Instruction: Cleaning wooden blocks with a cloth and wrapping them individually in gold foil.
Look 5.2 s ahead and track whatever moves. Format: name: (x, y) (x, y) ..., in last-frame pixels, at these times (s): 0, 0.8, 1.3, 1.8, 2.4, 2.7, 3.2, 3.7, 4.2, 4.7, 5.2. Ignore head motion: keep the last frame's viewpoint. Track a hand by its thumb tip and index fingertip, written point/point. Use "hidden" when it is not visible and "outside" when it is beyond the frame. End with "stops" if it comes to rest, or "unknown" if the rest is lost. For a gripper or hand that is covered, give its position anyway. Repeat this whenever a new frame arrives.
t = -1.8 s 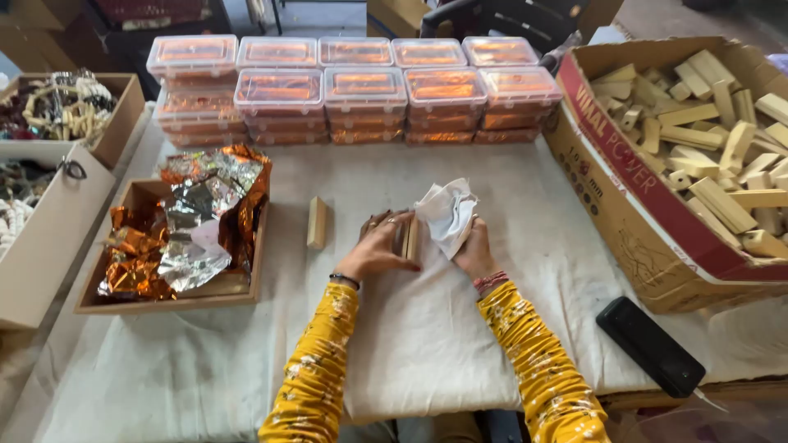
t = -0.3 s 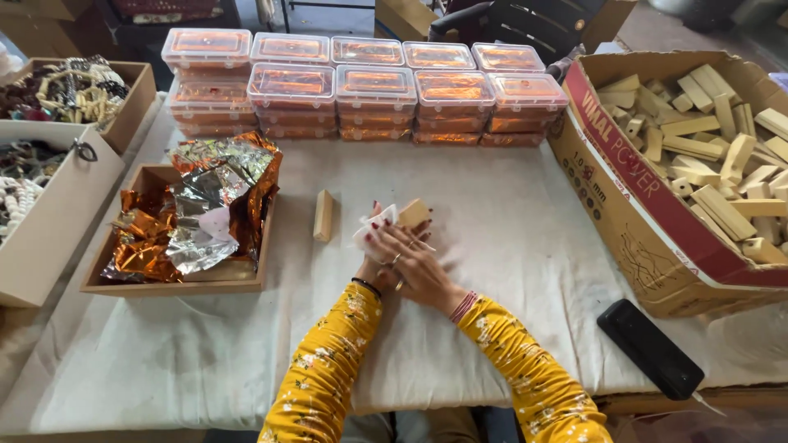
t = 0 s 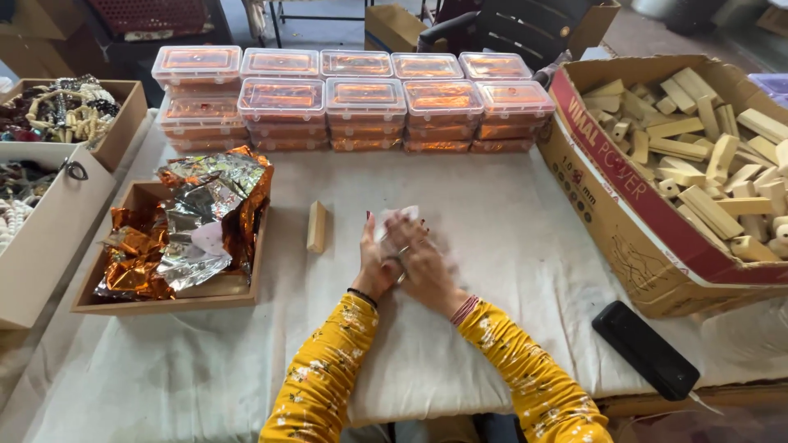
white cloth: (404, 226) (405, 238) (414, 235) (416, 232) (402, 244) (413, 224) (407, 237) (395, 245) (400, 245) (394, 254) (390, 249)
left hand: (369, 214)/(412, 216) (397, 231)/(420, 223) (392, 220)/(418, 223) (378, 214)/(421, 222) (369, 217)/(413, 216) (367, 216)/(414, 218) (364, 218)/(410, 215) (361, 218)/(410, 219) (359, 220)/(412, 218) (361, 222)/(413, 221) (351, 220)/(410, 213)
right hand: (392, 256)/(394, 216) (398, 261)/(413, 211) (415, 250)/(424, 211) (411, 250)/(419, 213) (396, 270)/(388, 239) (412, 237)/(411, 208) (398, 258)/(398, 225) (392, 265)/(386, 233) (385, 282)/(387, 235) (374, 301)/(374, 248) (376, 298)/(376, 243)

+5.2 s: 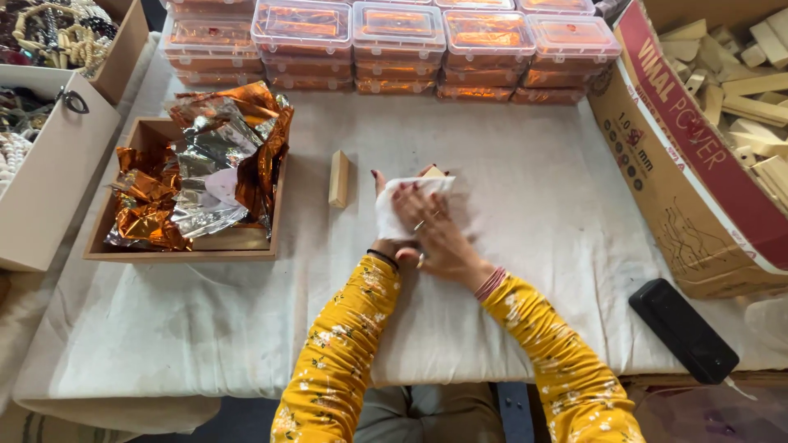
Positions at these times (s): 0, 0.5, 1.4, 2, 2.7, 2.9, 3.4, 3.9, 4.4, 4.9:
white cloth: (410, 206) (424, 194) (411, 203) (429, 186) (409, 189) (434, 184) (416, 191) (424, 201) (436, 205) (436, 211)
pale wooden blocks, small bunch: (424, 188) (421, 204) (415, 201) (420, 199) (411, 197) (418, 202) (416, 196) (423, 180) (431, 185) (430, 186)
left hand: (367, 172)/(432, 166) (377, 168)/(440, 171) (375, 170)/(431, 172) (388, 165)/(431, 170) (367, 168)/(419, 165) (376, 165)/(432, 163) (391, 169)/(421, 164) (422, 182)/(430, 160) stops
right hand: (393, 257)/(395, 199) (406, 241)/(410, 188) (395, 252)/(395, 197) (418, 212)/(428, 169) (417, 223)/(398, 191) (442, 199)/(444, 166) (415, 221)/(410, 190) (434, 209)/(441, 188) (444, 202)/(440, 195) (446, 201)/(441, 208)

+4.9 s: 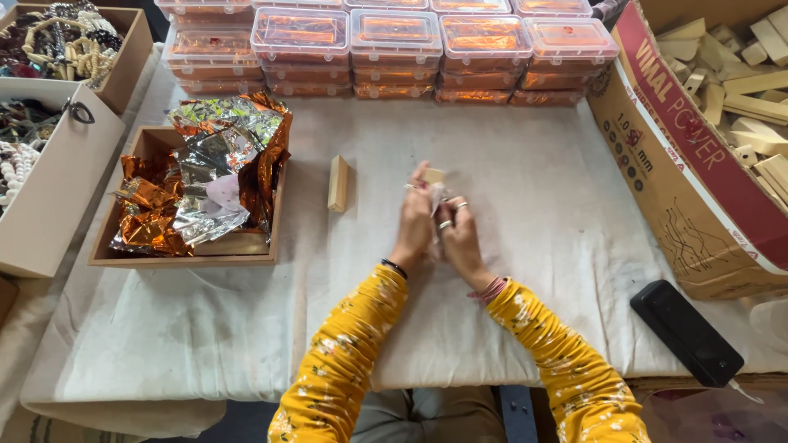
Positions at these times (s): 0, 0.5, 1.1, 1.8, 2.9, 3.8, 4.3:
white cloth: (440, 214) (460, 200) (451, 223) (452, 191) (440, 226) (470, 224) (443, 219)
pale wooden blocks, small bunch: (432, 190) (454, 195) (447, 194) (448, 212) (441, 196) (461, 217) (430, 200)
left hand: (427, 189)/(429, 162) (453, 191)/(457, 167) (439, 185)/(452, 171) (442, 193)/(441, 179) (431, 184)/(443, 167) (463, 267)/(455, 181) (434, 236)/(417, 156)
right hand: (449, 204)/(444, 211) (467, 198)/(458, 192) (459, 203)/(456, 192) (461, 196)/(444, 189) (445, 198)/(432, 198) (462, 187)/(430, 187) (444, 206)/(429, 194)

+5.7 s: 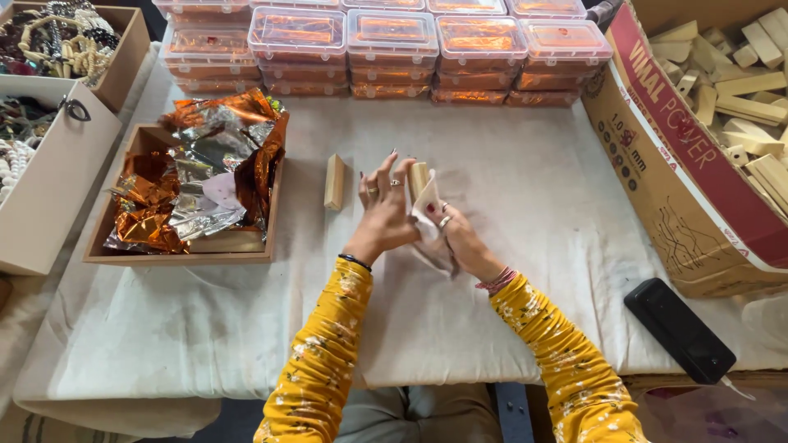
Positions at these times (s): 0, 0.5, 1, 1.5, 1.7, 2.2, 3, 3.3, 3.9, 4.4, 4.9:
white cloth: (430, 221) (432, 222) (448, 224) (453, 224) (434, 227) (434, 226) (425, 214) (433, 213) (426, 219) stops
pale wooden blocks, small bunch: (421, 190) (420, 203) (442, 218) (446, 226) (426, 207) (423, 207) (414, 203) (426, 212) (419, 202) (425, 206) (421, 200)
left hand: (425, 233)/(411, 160) (436, 231)/(416, 163) (446, 256)/(441, 173) (451, 265)/(446, 179) (439, 252)/(420, 166) (442, 251)/(424, 166) (432, 230)/(408, 157) (438, 249)/(423, 176) (434, 247)/(416, 176) (434, 243)/(424, 175) (429, 249)/(418, 177)
right hand: (439, 204)/(418, 204) (439, 206)/(418, 207) (445, 196)/(420, 190) (452, 186)/(420, 196) (442, 203)/(418, 195) (446, 199)/(423, 204) (429, 199)/(414, 200) (437, 185)/(415, 188) (433, 189)/(415, 193) (438, 189)/(417, 193) (442, 192)/(420, 195)

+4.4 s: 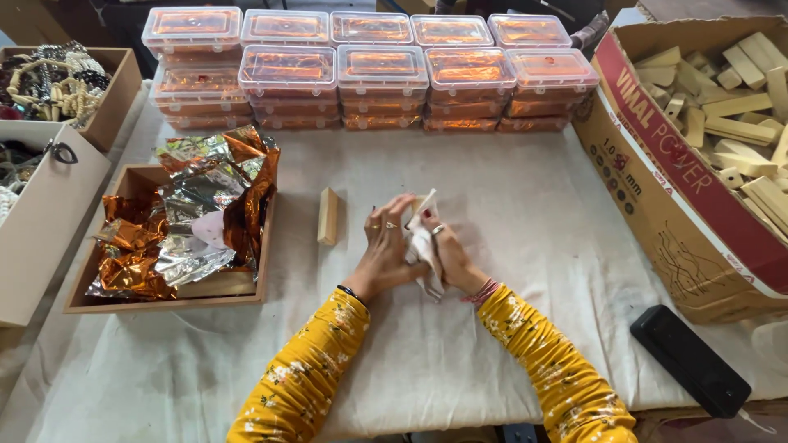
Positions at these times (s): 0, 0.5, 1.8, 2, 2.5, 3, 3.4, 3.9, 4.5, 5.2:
white cloth: (426, 245) (423, 246) (419, 248) (428, 246) (422, 246) (418, 243) (420, 244) (425, 240) (409, 243) (415, 244)
pale wooden blocks, small bunch: (417, 231) (413, 226) (408, 223) (421, 248) (416, 247) (410, 242) (408, 247) (414, 255) (400, 231) (398, 218)
left hand: (427, 268)/(414, 201) (423, 275)/(409, 202) (423, 260)/(392, 193) (436, 289)/(421, 211) (426, 286)/(420, 211) (411, 267)/(412, 196) (406, 276)/(417, 208) (410, 284)/(420, 216) (411, 264)/(403, 194) (418, 261)/(389, 192)
right hand: (430, 214)/(410, 218) (434, 216)/(413, 220) (419, 219)/(410, 231) (442, 207)/(419, 222) (429, 213)/(412, 222) (423, 236)/(412, 227) (428, 234)/(417, 223) (431, 233)/(423, 205) (413, 257)/(404, 222) (418, 230)/(407, 230)

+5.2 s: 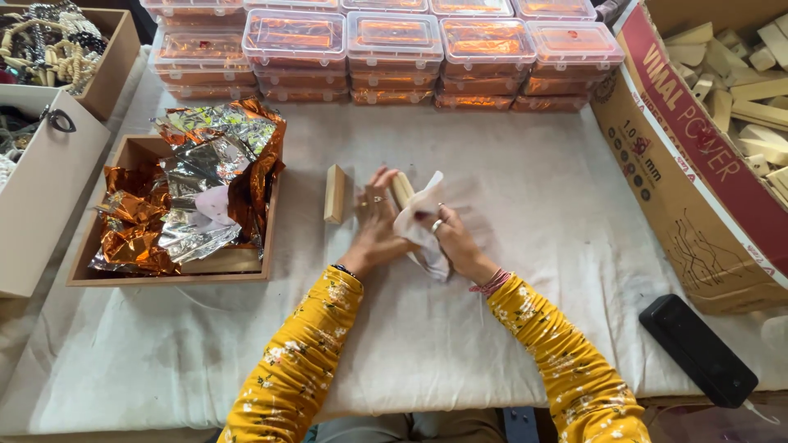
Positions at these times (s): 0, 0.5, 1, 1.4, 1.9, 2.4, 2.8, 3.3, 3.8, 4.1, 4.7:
white cloth: (421, 226) (427, 228) (431, 232) (428, 233) (475, 197) (413, 202) (391, 206) (388, 220) (394, 235) (387, 226) (411, 207)
pale wooden blocks, small bunch: (405, 199) (401, 193) (402, 195) (394, 191) (405, 195) (398, 216) (395, 212) (404, 204) (385, 216) stops
left hand: (424, 245)/(397, 172) (425, 235)/(389, 168) (426, 231)/(383, 165) (424, 222)/(380, 165) (390, 194)/(405, 177) (395, 202)/(416, 196) (367, 180)/(413, 187) (371, 187)/(408, 181) (346, 183)/(399, 175) (351, 187)/(406, 177) (351, 188)/(396, 187)
right hand: (425, 212)/(413, 212) (431, 205)/(421, 213) (428, 202)/(416, 215) (431, 205)/(421, 215) (490, 180)/(477, 183) (413, 225)/(409, 207) (397, 245)/(393, 220) (401, 237)/(387, 223) (411, 237)/(395, 220) (375, 272)/(368, 232) (416, 218)/(411, 209)

